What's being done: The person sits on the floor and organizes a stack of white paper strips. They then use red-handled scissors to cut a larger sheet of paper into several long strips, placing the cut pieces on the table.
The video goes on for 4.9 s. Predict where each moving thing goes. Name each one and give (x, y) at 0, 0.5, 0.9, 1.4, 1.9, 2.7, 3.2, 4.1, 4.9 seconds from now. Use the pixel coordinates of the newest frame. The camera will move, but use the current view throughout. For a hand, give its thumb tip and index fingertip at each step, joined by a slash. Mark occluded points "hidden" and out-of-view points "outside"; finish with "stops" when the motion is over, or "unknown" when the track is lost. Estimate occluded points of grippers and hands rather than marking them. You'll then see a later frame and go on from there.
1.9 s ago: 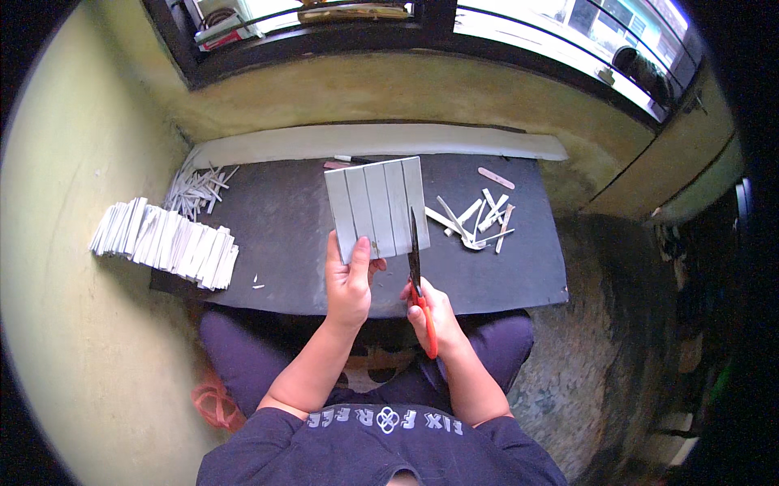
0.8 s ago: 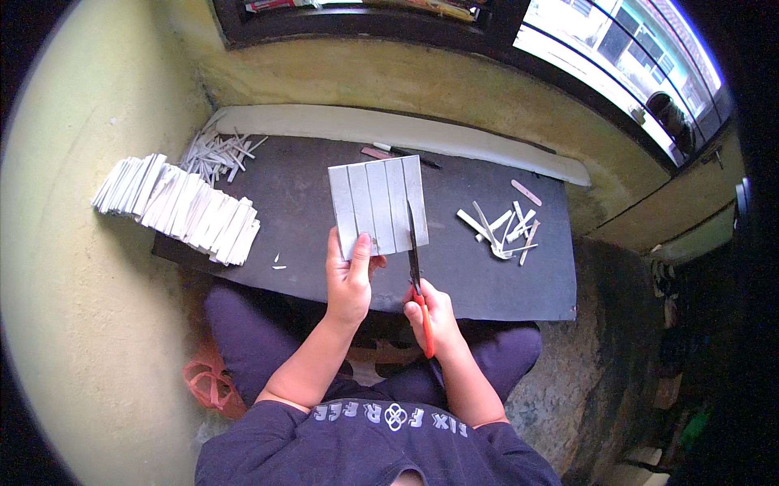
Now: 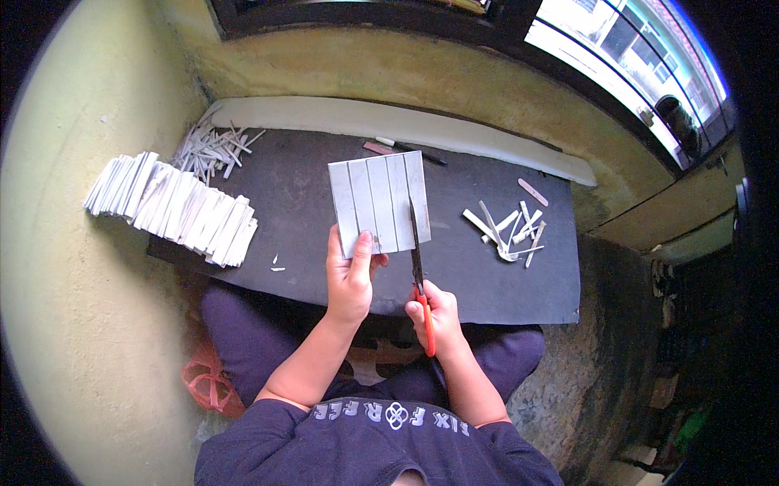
red-handled scissors: (419, 282) (417, 283) (421, 285) (429, 297) (450, 300) (440, 293) (437, 291) (447, 300) (445, 297)
white lined paper sheet: (379, 204) (376, 203) (380, 212) (396, 237) (423, 255) (411, 252) (406, 250) (416, 270) (415, 269)
left hand: (362, 236)/(360, 218) (361, 236)/(359, 220) (352, 219)/(360, 204) (390, 248)/(392, 231) (420, 268)/(422, 251) (407, 263)/(411, 248) (402, 259)/(406, 244) (415, 279)/(419, 269) (411, 277)/(415, 266)
right hand: (397, 304)/(419, 306) (392, 306)/(418, 306) (403, 306)/(415, 306) (420, 326)/(414, 310) (440, 326)/(433, 307) (428, 316)/(432, 318) (422, 312)/(433, 318) (439, 315)/(433, 315) (428, 310)/(429, 315)

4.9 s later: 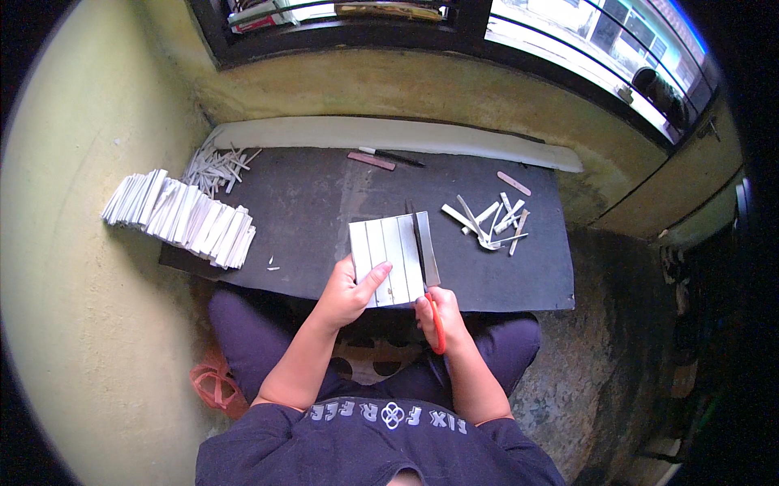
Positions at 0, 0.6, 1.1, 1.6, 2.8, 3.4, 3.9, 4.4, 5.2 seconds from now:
red-handled scissors: (426, 287) (422, 286) (423, 282) (409, 282) (413, 294) (418, 292) (415, 285) (408, 283) (406, 278)
white lined paper sheet: (391, 259) (388, 257) (388, 255) (343, 215) (375, 219) (380, 219) (377, 213) (364, 213) (363, 210)
white paper strip: hidden hidden (422, 247) (392, 224) stops
left hand: (386, 265)/(392, 256) (384, 264)/(388, 253) (375, 277)/(371, 238) (337, 239)/(325, 219) (374, 249)/(357, 225) (380, 250)/(364, 223) (377, 242)/(360, 218) (365, 240)/(350, 218) (362, 237)/(351, 216)
right hand: (408, 298)/(415, 306) (406, 294)/(413, 309) (412, 286)/(412, 307) (423, 280)/(395, 311) (405, 319)/(400, 299) (403, 319)/(407, 297) (395, 313)/(406, 296) (385, 310)/(407, 300) (384, 303)/(410, 300)

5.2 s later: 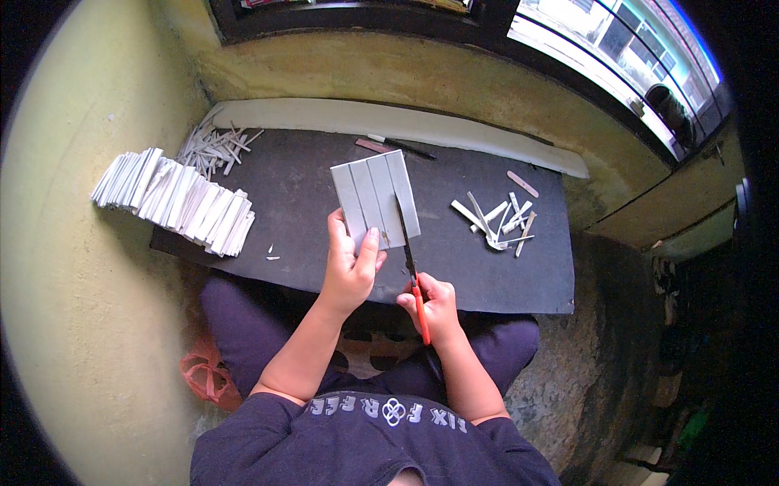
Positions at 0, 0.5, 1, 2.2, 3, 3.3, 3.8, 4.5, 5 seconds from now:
red-handled scissors: (413, 275) (413, 278) (384, 285) (359, 257) (360, 254) (359, 252) (357, 252) (359, 250) (347, 240)
white lined paper sheet: (376, 202) (369, 213) (339, 229) (310, 219) (308, 217) (307, 217) (303, 219) (313, 228) (307, 220)
left hand: (373, 231)/(362, 207) (354, 219)/(349, 199) (332, 220)/(342, 210) (305, 209)/(316, 203) (302, 206)/(313, 200) (301, 206)/(312, 200) (298, 207)/(310, 201) (309, 214)/(320, 210) (307, 226)/(312, 205)
right hand: (390, 299)/(415, 297) (392, 306)/(418, 305) (372, 312)/(379, 309) (342, 274)/(355, 277) (341, 272)/(366, 278) (339, 273)/(366, 277) (336, 271)/(367, 276) (344, 264)/(357, 277) (332, 244)/(352, 272)

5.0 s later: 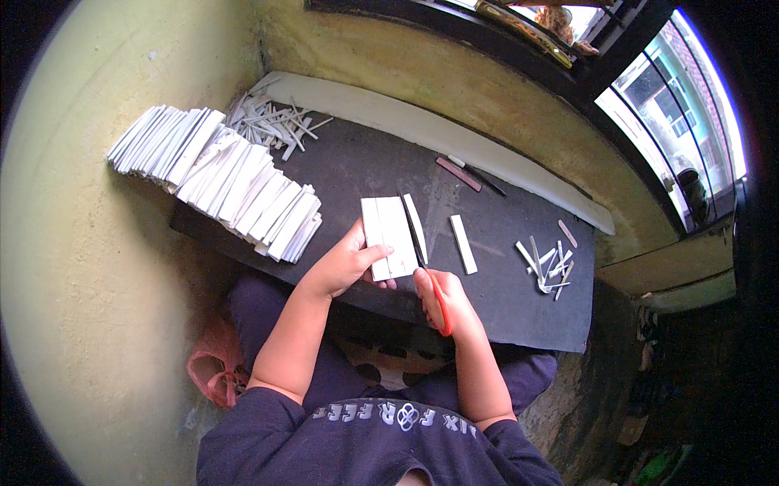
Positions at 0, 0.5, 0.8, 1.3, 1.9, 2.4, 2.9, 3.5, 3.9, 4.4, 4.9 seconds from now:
red-handled scissors: (425, 266) (428, 272) (420, 284) (422, 287) (419, 284) (417, 280) (414, 276) (412, 276) (407, 283) (418, 290) (419, 286)
white lined paper sheet: (388, 238) (352, 192) (374, 199) (388, 204) (389, 204) (384, 201) (379, 198) (377, 198) (362, 211) (383, 227) (390, 231)
greyish paper strip: (416, 227) (380, 202) stops
left hand: (392, 246)/(391, 221) (356, 211)/(351, 192) (380, 223)/(371, 204) (396, 235)/(385, 211) (395, 234)/(384, 209) (392, 230)/(382, 208) (388, 226)/(378, 205) (386, 225)/(376, 204) (346, 202)/(356, 195) (373, 219)/(378, 211) (382, 224)/(387, 214)
right hand: (413, 269)/(420, 297) (422, 285)/(422, 302) (414, 314)/(412, 302) (412, 318)/(412, 301) (404, 315)/(414, 304) (400, 306)/(415, 305) (398, 302)/(417, 305) (392, 300)/(417, 303) (388, 313)/(419, 307) (406, 321)/(413, 308) (407, 318)/(411, 305)

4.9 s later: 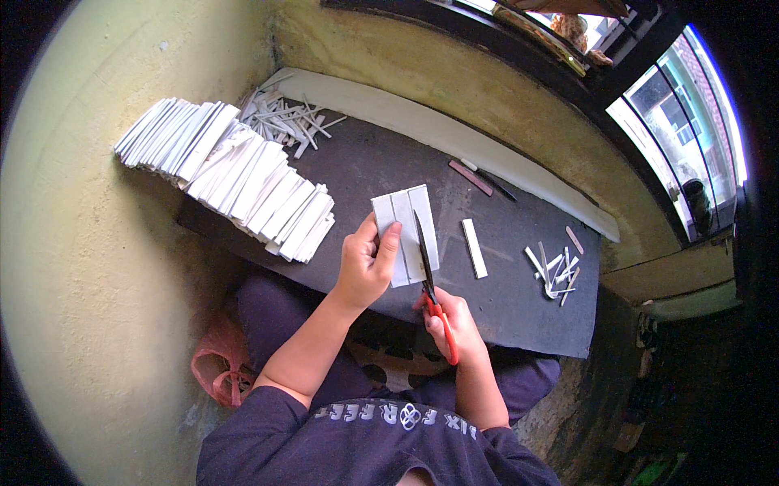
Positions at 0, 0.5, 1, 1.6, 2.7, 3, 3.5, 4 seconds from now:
white lined paper sheet: (405, 234) (405, 234) (400, 231) (398, 230) (412, 254) stops
left hand: (398, 227)/(402, 216) (394, 226)/(401, 215) (392, 223)/(399, 215) (389, 221)/(397, 214) (408, 233)/(412, 230) stops
right hand: (419, 321)/(421, 308) (415, 320)/(422, 311) (413, 314)/(423, 311) (406, 311)/(428, 312) (433, 313)/(424, 305) (428, 310)/(431, 310) (421, 311)/(431, 311) (416, 313)/(427, 311)

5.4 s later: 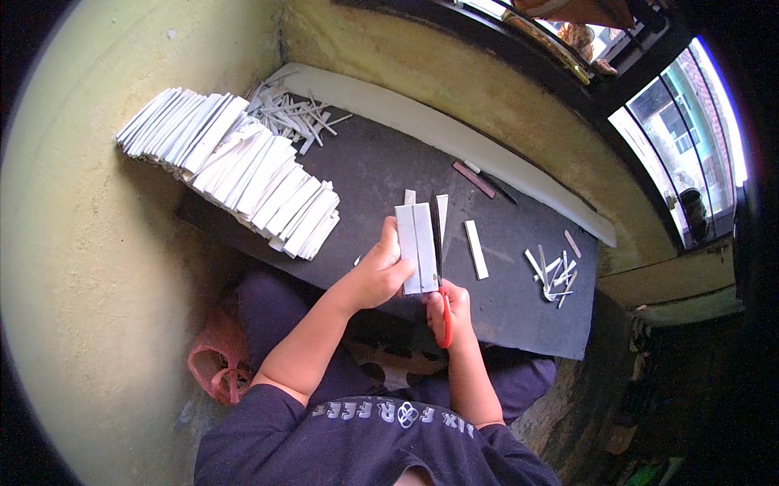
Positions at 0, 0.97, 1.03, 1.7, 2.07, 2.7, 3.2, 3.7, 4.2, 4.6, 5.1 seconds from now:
red-handled scissors: (439, 277) (428, 289) (428, 289) (427, 285) (425, 282) (422, 283) (417, 300) (429, 295) (425, 292) stops
white lined paper sheet: (416, 248) (403, 198) (404, 199) (403, 199) (400, 198) (394, 199) (383, 221) (411, 239) (407, 237) stops
left hand: (411, 253)/(409, 218) (404, 226)/(396, 208) (404, 227)/(396, 208) (403, 227)/(395, 209) (400, 226)/(393, 208) (380, 211)/(385, 215) (366, 212)/(365, 233) (399, 230)/(394, 248) (396, 226)/(389, 246) stops
right hand: (426, 291)/(426, 300) (414, 319)/(419, 305) (415, 319)/(419, 306) (410, 314)/(423, 308) (407, 309)/(428, 310) (402, 308)/(429, 310) (407, 330)/(422, 320) (419, 325)/(420, 313) (409, 322)/(422, 314) (407, 317)/(423, 313) (406, 313)/(427, 315)

